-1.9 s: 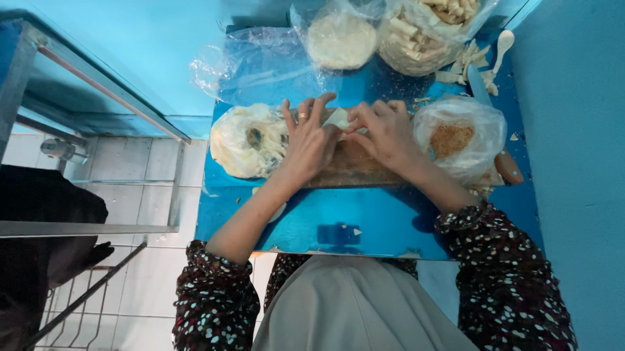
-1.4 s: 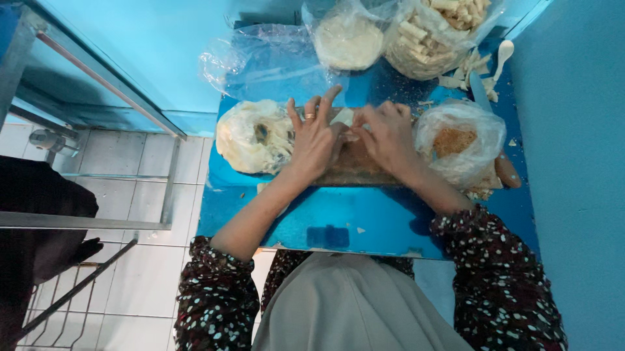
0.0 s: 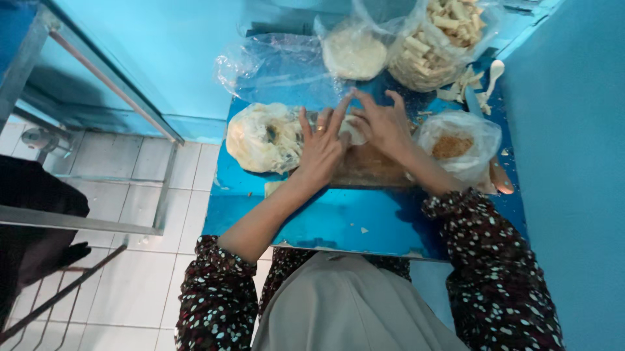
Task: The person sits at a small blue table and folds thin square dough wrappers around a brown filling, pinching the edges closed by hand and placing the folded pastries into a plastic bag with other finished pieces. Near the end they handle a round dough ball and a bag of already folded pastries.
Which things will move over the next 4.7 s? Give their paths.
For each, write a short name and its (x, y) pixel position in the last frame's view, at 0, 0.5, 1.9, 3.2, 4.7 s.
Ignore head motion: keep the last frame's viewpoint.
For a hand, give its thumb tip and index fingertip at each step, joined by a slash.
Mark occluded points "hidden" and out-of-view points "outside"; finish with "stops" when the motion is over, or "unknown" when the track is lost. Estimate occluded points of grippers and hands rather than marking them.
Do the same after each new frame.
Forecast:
thin dough wrapper pastry: (351, 123) (397, 113) hidden hidden hidden
thin dough wrapper pastry: (354, 135) (354, 135) (354, 135) (354, 135) (352, 149)
left hand: (344, 143)/(340, 138) (346, 138)/(348, 122) (335, 167)/(329, 148) (325, 162)/(327, 150) (344, 162)/(338, 159)
right hand: (355, 121)/(355, 89) (401, 105)/(392, 88) (435, 153)/(435, 135) (371, 156)/(373, 135) (356, 159)/(359, 142)

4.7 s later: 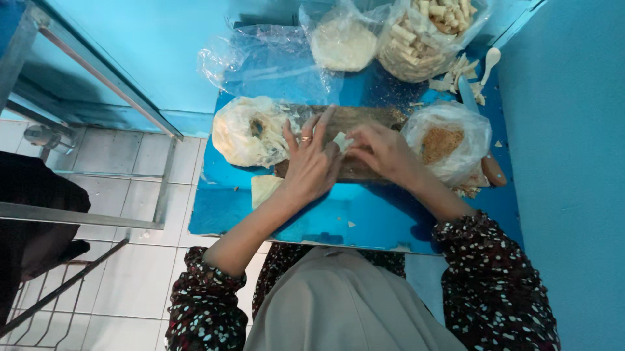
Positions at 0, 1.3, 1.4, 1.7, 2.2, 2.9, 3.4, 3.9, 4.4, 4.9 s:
thin dough wrapper pastry: (342, 143) (341, 139) (342, 137) (342, 137) (343, 134) (348, 135) (348, 135) (359, 132) outside outside
thin dough wrapper: (264, 189) (264, 189) (264, 189) (264, 189) (264, 189) (264, 189) (272, 188) (268, 188) (276, 181) (351, 146)
left hand: (337, 156)/(331, 153) (335, 142)/(333, 136) (335, 143)/(332, 139) (336, 143)/(333, 138) (336, 139)/(335, 134) (248, 182)/(236, 170) (273, 202)/(258, 187) (265, 194)/(249, 183) (270, 185)/(261, 170) (339, 150)/(331, 109)
right hand: (350, 153)/(352, 135) (348, 151)/(348, 140) (346, 146)/(350, 136) (347, 147)/(348, 135) (347, 142)/(350, 124) (350, 105)/(350, 82) (355, 117)/(347, 92) (361, 138)/(351, 111) (499, 1)/outside (357, 133)/(354, 96)

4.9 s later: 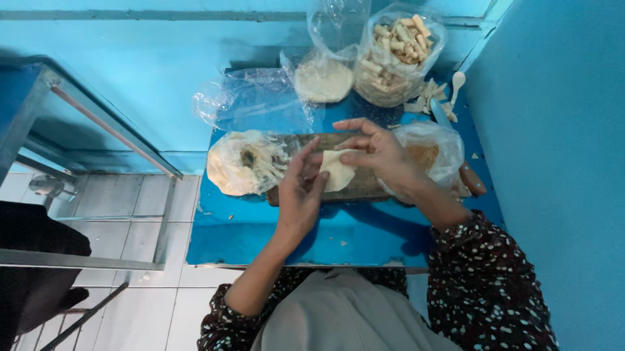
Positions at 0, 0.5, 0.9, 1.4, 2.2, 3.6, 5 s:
thin dough wrapper: (337, 170) (340, 169) (325, 179) (328, 176) (315, 179) (275, 196) (327, 172)
left hand: (327, 175)/(316, 139) (329, 183)/(310, 147) (293, 175)/(325, 165) (287, 180)/(330, 159) (312, 192)/(315, 174) (266, 205)/(259, 200) (317, 188)/(320, 172)
right hand: (343, 158)/(337, 126) (348, 154)/(342, 125) (338, 169)/(329, 142) (336, 168)/(336, 139) (326, 195)/(324, 182) (334, 179)/(316, 166) (338, 182)/(335, 167)

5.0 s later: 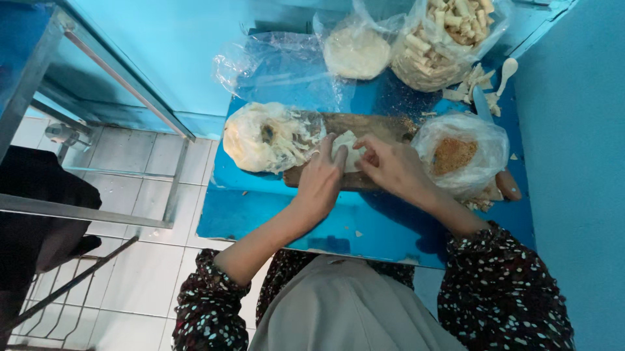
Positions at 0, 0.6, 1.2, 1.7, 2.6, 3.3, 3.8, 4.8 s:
left hand: (335, 168)/(340, 152) (365, 182)/(354, 159) (366, 183)/(359, 163) (364, 182)/(357, 161) (362, 187)/(362, 164) (361, 185)/(356, 161) stops
right hand: (358, 165)/(357, 148) (381, 135)/(354, 123) (312, 131)/(298, 130) (318, 126)/(314, 119) (320, 139)/(303, 137) (343, 142)/(331, 152) (371, 158)/(356, 143) (307, 118)/(311, 117)

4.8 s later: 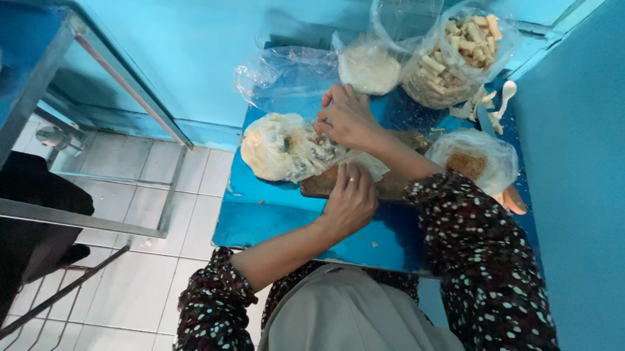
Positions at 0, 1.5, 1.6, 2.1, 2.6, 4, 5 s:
left hand: (370, 195)/(362, 172) (332, 162)/(328, 157) (333, 158)/(329, 148) (335, 161)/(329, 151) (334, 165)/(332, 158) (340, 164)/(345, 153) (347, 168)/(346, 164)
right hand: (317, 130)/(321, 130) (449, 166)/(456, 150) (443, 163)/(460, 147) (355, 176)/(354, 167) (369, 168)/(371, 144) (374, 174)/(378, 149) (370, 175)/(374, 152)

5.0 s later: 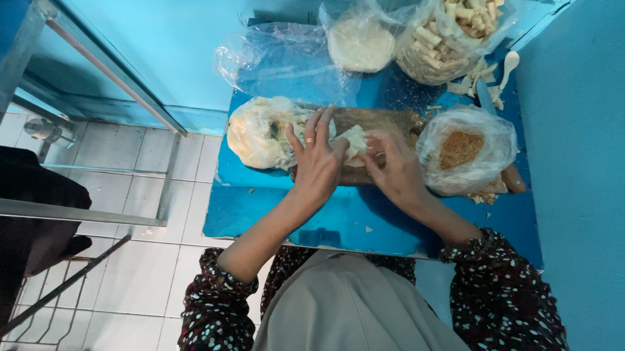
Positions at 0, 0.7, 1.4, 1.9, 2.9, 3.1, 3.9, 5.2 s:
thin dough wrapper: (353, 144) (350, 140) (349, 139) (351, 137) (351, 133) (353, 135) (357, 130) (367, 149)
left hand: (341, 151)/(340, 148) (341, 156)/(337, 148) (336, 156)/(333, 152) (344, 152)/(338, 148) (344, 140)/(340, 137) (344, 144)/(340, 142) (341, 138)/(347, 118) (363, 157)/(359, 148)
right hand: (366, 158)/(368, 134) (357, 160)/(360, 131) (352, 147)/(353, 129) (353, 147)/(360, 131) (354, 146)/(360, 137) (355, 138)/(361, 125) (365, 107)/(367, 96) (372, 161)/(368, 133)

